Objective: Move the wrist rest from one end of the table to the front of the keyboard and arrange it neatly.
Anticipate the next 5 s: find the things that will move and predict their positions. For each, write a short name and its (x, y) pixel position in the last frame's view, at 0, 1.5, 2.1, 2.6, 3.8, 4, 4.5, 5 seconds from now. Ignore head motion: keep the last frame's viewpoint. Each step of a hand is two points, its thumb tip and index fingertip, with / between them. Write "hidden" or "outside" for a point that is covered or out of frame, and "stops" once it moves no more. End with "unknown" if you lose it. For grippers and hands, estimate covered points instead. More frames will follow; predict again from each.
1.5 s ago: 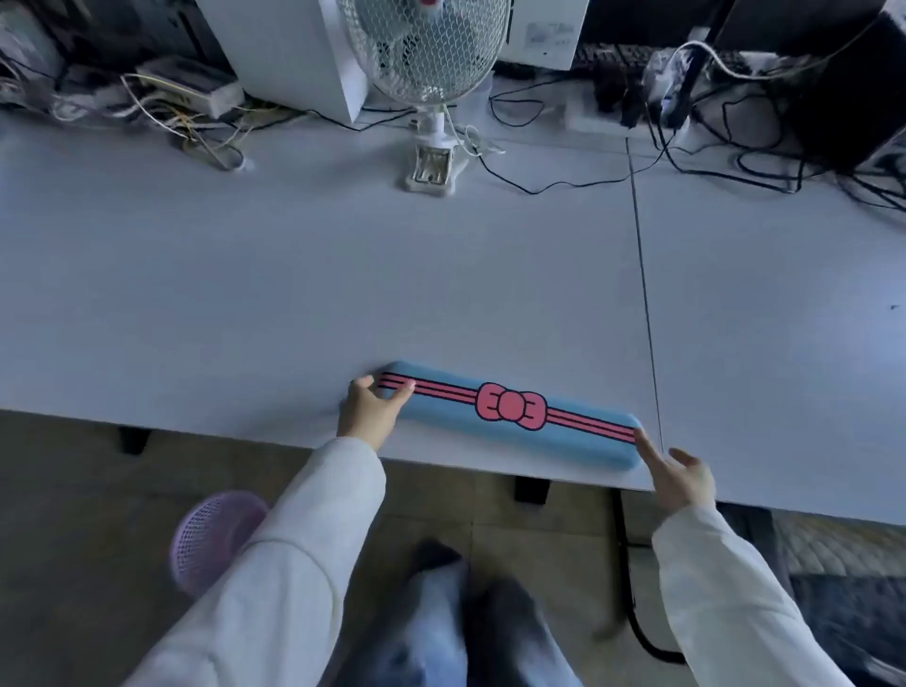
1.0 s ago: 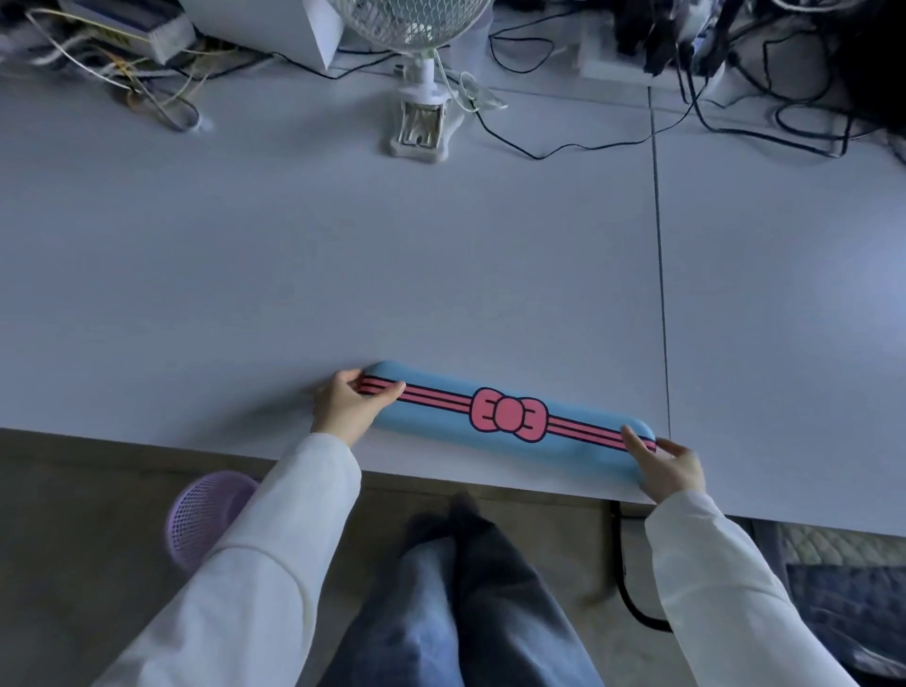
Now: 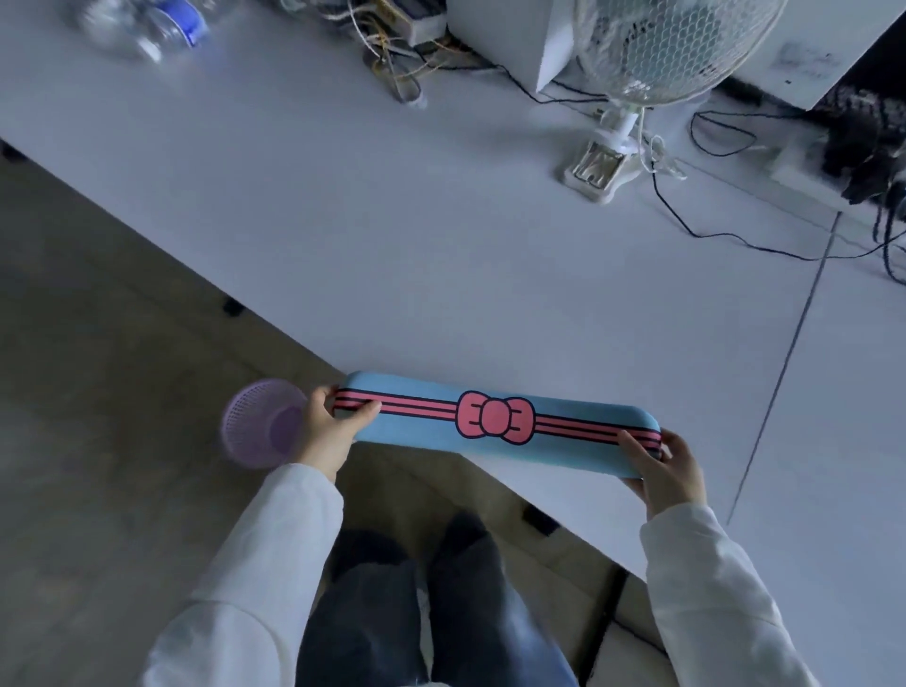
blue wrist rest with pink bow: (495, 421) outside outside outside outside outside outside outside
left hand: (380, 401)/(351, 386) outside outside outside outside outside outside outside
right hand: (620, 432)/(635, 425) outside outside outside outside outside outside outside

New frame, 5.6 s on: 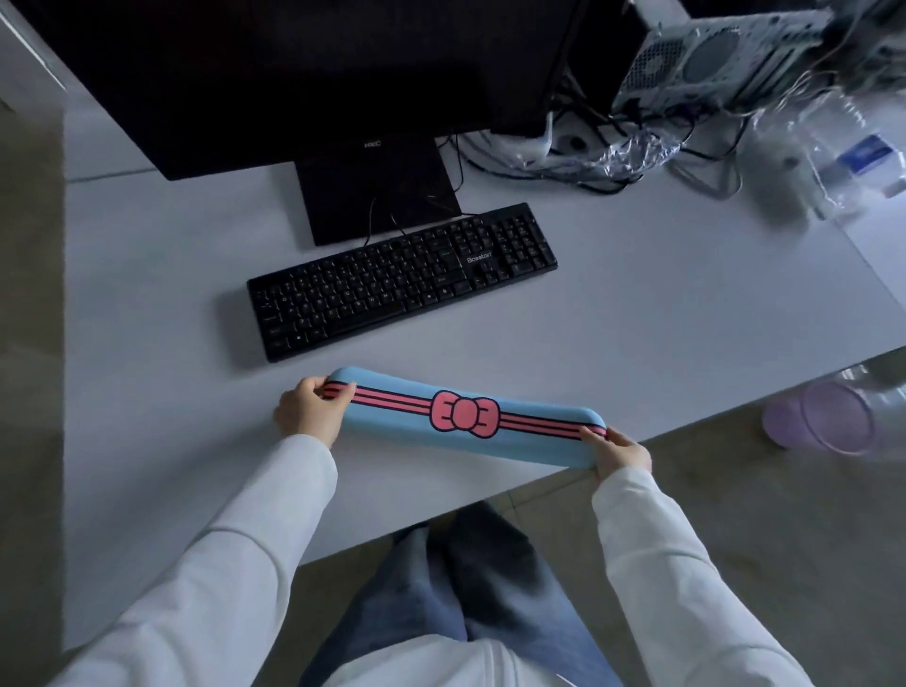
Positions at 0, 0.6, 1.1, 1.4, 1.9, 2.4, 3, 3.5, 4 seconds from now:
blue wrist rest with pink bow: (464, 418) (464, 418) (463, 414) (466, 396) (464, 379) stops
left hand: (351, 383)/(328, 384) (343, 392)/(311, 390) (370, 403)/(340, 401) (372, 405)/(354, 415) (361, 419)/(328, 418) (336, 390)/(300, 387) (447, 366)/(434, 346) (396, 380)/(390, 360) (342, 426)/(311, 422)
right hand: (578, 431)/(589, 429) (575, 425)/(602, 430) (569, 419)/(586, 414) (572, 381)/(585, 368) (563, 337)/(566, 325) (572, 308)/(586, 297) (464, 358)/(451, 336) (526, 335)/(520, 299) (608, 328)/(616, 303)

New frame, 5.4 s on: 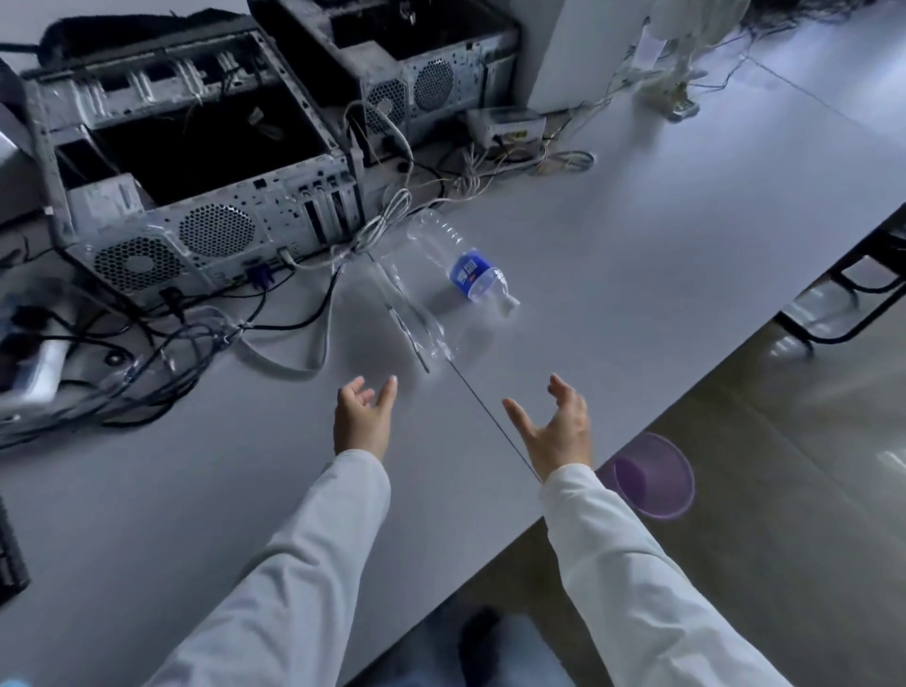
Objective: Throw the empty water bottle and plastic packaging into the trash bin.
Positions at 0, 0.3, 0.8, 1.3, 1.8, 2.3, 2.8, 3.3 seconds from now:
empty water bottle with blue label: (462, 262) (462, 262) (457, 257) (505, 263) (751, 335) outside (858, 502) (678, 493)
clear plastic packaging: (408, 314) (408, 314) (394, 303) (446, 315) (648, 341) (804, 430) (752, 456) (647, 474)
left hand: (392, 377)/(362, 378) (420, 308)/(372, 323) (420, 318)/(371, 319) (461, 323)/(434, 326) (661, 360)/(631, 344) (814, 453)/(785, 431) (759, 469)/(736, 450) (650, 482)/(636, 467)
right hand: (504, 400)/(551, 375) (499, 314)/(539, 288) (471, 281)/(492, 265) (515, 281)/(520, 290) (752, 359)/(754, 372) outside (870, 517)/(861, 536) (690, 492)/(677, 513)

